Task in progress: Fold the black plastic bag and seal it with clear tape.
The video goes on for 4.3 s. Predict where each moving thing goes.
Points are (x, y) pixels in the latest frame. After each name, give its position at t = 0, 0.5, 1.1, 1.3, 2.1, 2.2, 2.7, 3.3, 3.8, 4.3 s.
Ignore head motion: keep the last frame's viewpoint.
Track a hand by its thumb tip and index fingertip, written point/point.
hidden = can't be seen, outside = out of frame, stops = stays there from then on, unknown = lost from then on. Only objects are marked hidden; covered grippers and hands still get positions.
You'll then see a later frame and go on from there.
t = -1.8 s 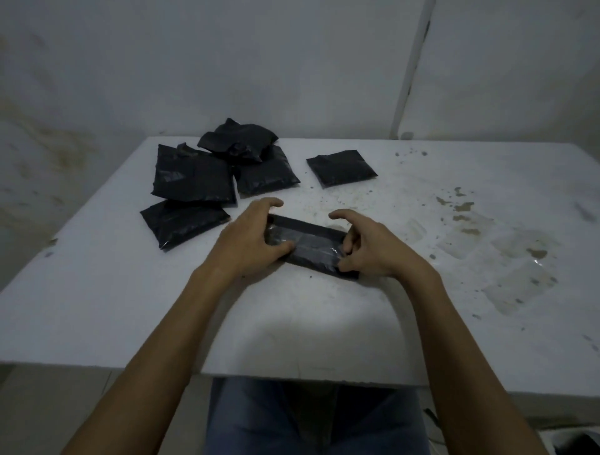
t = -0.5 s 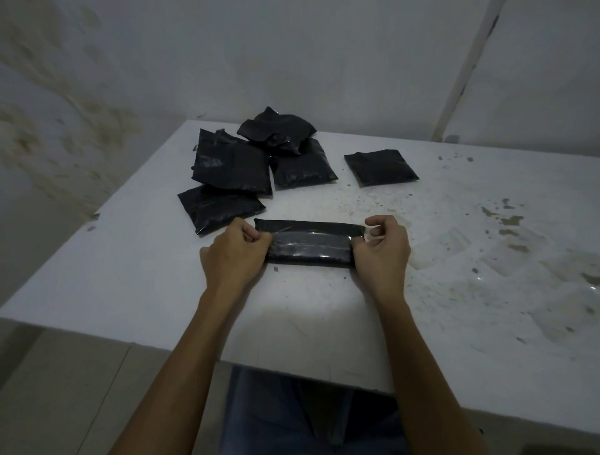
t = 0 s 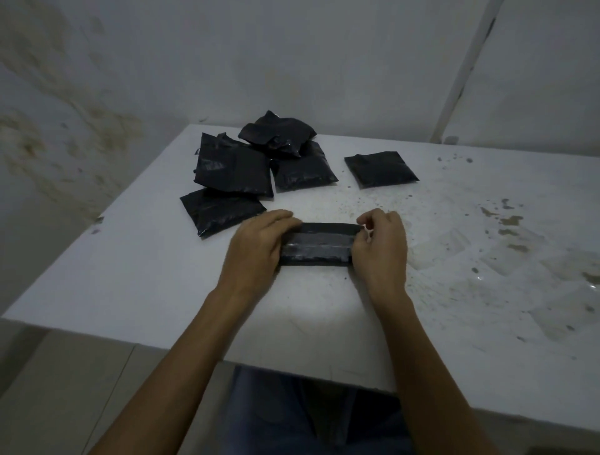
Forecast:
long black plastic bag with taped seam: (311, 244) (311, 243) (306, 244) (298, 238) (302, 260) (299, 261) (309, 232) (286, 257) stops
left hand: (280, 232)/(293, 218) (300, 240)/(289, 209) (292, 233)/(291, 209) (301, 238)/(286, 207) (296, 243)/(297, 224) (294, 243)/(292, 233) (282, 277)/(275, 253) (293, 276)/(272, 251) (281, 273)/(272, 243) (278, 267)/(262, 234)
right hand: (367, 230)/(361, 223) (311, 246)/(333, 213) (314, 244)/(323, 218) (304, 246)/(307, 215) (311, 250)/(310, 244) (305, 254)/(306, 247) (287, 260)/(281, 240) (291, 243)/(307, 217) (300, 246)/(313, 214) (299, 258)/(315, 229)

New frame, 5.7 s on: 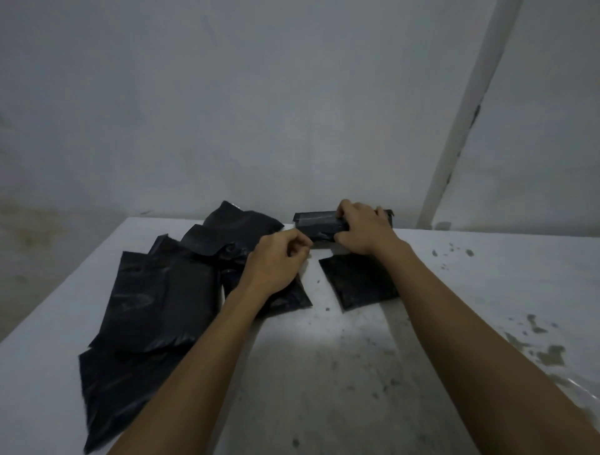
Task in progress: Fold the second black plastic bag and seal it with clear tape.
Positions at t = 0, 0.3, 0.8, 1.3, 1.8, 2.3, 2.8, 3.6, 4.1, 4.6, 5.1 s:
small black plastic bag: (358, 280) (358, 280) (366, 285) (338, 334) (263, 406) (251, 414) (257, 384) (276, 447) (270, 440) (228, 360) (229, 363)
left hand: (306, 247)/(311, 246) (310, 245)/(316, 246) (336, 280)/(343, 273) (284, 317)/(288, 305) (204, 363)/(215, 381) (188, 366)/(198, 382) (203, 363)/(223, 370) (240, 381)/(252, 391) (235, 368)/(229, 413) (171, 348)/(188, 353) (169, 351)/(176, 384)
right hand: (339, 237)/(342, 221) (338, 238)/(335, 226) (357, 275)/(394, 253) (345, 324)/(352, 292) (310, 360)/(293, 381) (310, 361)/(295, 377) (320, 345)/(306, 355) (251, 352)/(257, 369) (251, 340)/(257, 362) (260, 351)/(262, 369) (276, 346)/(271, 356)

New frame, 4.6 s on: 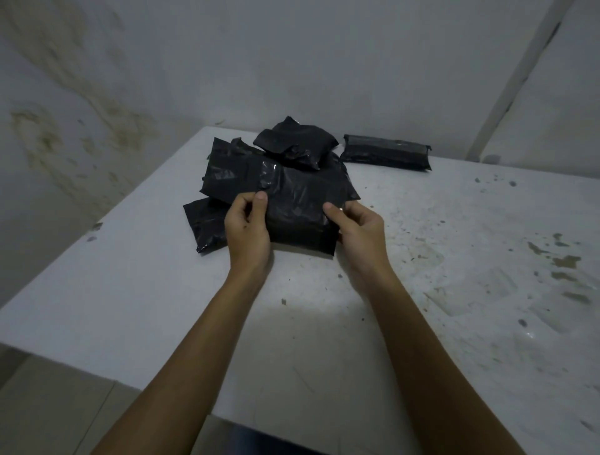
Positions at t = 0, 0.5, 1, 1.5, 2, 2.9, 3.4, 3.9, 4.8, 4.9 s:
small black plastic bag: (300, 208) (301, 209) (319, 214) (314, 220) (310, 242) (307, 276) (308, 276) (306, 276) (309, 279) (311, 281)
left hand: (260, 194)/(269, 204) (258, 196)/(265, 214) (281, 211)/(287, 208) (280, 214)/(283, 214) (264, 254)/(267, 244) (267, 271)/(266, 287) (264, 268)/(267, 275) (267, 262)/(263, 279) (311, 264)/(284, 254) (320, 274)/(296, 251)
right hand: (323, 207)/(324, 218) (335, 205)/(330, 213) (355, 205)/(348, 213) (352, 217)/(348, 217) (350, 252)/(349, 243) (354, 271)/(362, 294) (349, 249)/(356, 283) (341, 252)/(354, 279) (337, 267)/(343, 268) (336, 276)/(347, 283)

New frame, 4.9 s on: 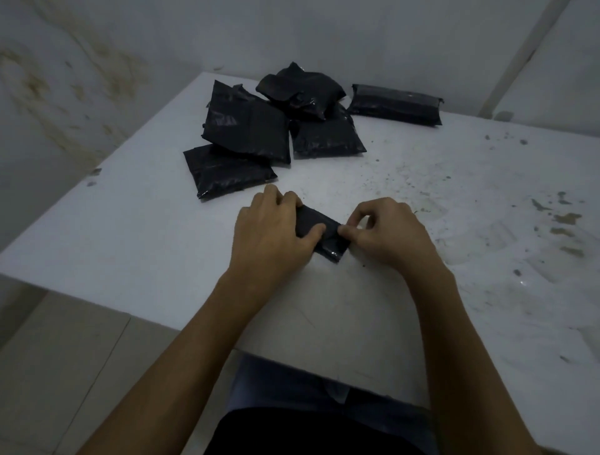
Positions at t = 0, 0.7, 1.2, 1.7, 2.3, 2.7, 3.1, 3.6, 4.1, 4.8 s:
small black plastic bag: (314, 230) (337, 215) (343, 212) stops
strip of clear tape: (426, 206) (426, 206) (411, 215) (418, 199) (425, 167) (398, 167) (389, 160) (355, 189) (352, 189) (350, 194)
left hand: (323, 222)/(299, 200) (350, 249)/(347, 192) (352, 243)/(351, 186) (350, 243)/(349, 183) (347, 244)/(350, 187) (345, 244)/(348, 178) (347, 242)/(343, 173) (348, 241)/(344, 175) (349, 241)/(342, 156) (349, 242)/(344, 174)
right hand: (338, 225)/(349, 232) (433, 209)/(450, 201) (449, 192)/(439, 202) (419, 176)/(411, 181) (429, 148)/(421, 151) (402, 144)/(396, 143) (372, 148)/(365, 148) (358, 168)/(362, 162) (354, 167)/(359, 158) (348, 170)/(360, 163)

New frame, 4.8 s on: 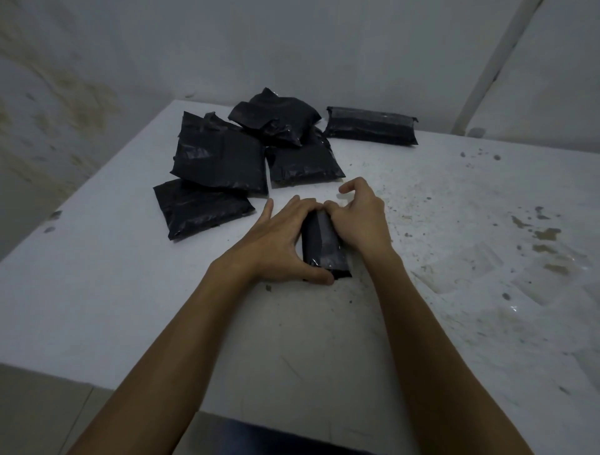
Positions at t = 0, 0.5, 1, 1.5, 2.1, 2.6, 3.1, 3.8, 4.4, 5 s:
small black plastic bag: (323, 242) (323, 242) (324, 240) (324, 243) (325, 242) (311, 236) (309, 243) (315, 242) stops
strip of clear tape: (329, 238) (334, 236) (334, 237) (334, 239) (332, 238) hidden hidden (324, 216) (324, 221) (325, 239)
left hand: (334, 276)/(324, 203) (333, 277)/(320, 203) (334, 277)/(320, 205) (336, 239)/(321, 206) (337, 275)/(321, 206) (321, 270)/(320, 203) (326, 272)/(320, 202) (330, 272)/(319, 202) (335, 269)/(313, 201) (334, 270)/(311, 202)
right hand: (328, 198)/(339, 190) (330, 223)/(341, 213) (336, 250)/(345, 223) (336, 252)/(345, 226) (336, 242)/(347, 215) (310, 237)/(323, 205) (309, 224)/(322, 201) (317, 222)/(335, 201) (313, 230)/(333, 201) (334, 219)/(340, 199)

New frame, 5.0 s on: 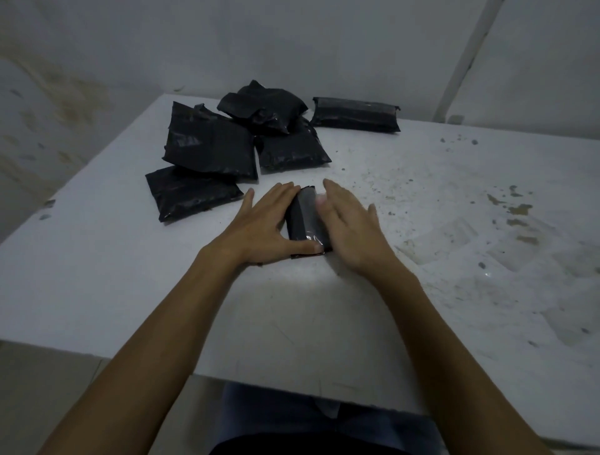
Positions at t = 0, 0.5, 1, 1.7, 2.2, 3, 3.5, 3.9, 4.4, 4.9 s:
small black plastic bag: (307, 221) (306, 221) (308, 221) (315, 222) (314, 225) (309, 233) (319, 230) (317, 229) (313, 230) (319, 235)
strip of clear tape: (312, 218) (312, 216) (314, 217) (317, 215) (314, 218) (309, 223) (314, 219) (312, 220) (308, 223) (312, 234)
left hand: (321, 245)/(299, 185) (320, 249)/(300, 185) (323, 251)/(300, 186) (299, 199)/(282, 199) (312, 227)/(315, 194) (299, 226)/(305, 220) (305, 237)/(305, 225) (307, 239)/(305, 225) (316, 191)/(306, 209) (319, 226)/(312, 215)
right hand: (320, 196)/(326, 180) (294, 257)/(327, 213) (299, 262)/(335, 220) (325, 232)/(335, 221) (304, 238)/(319, 193) (322, 218)/(322, 185) (314, 205)/(331, 182) (322, 195)/(334, 178) (328, 192)/(336, 182) (323, 193)/(336, 181)

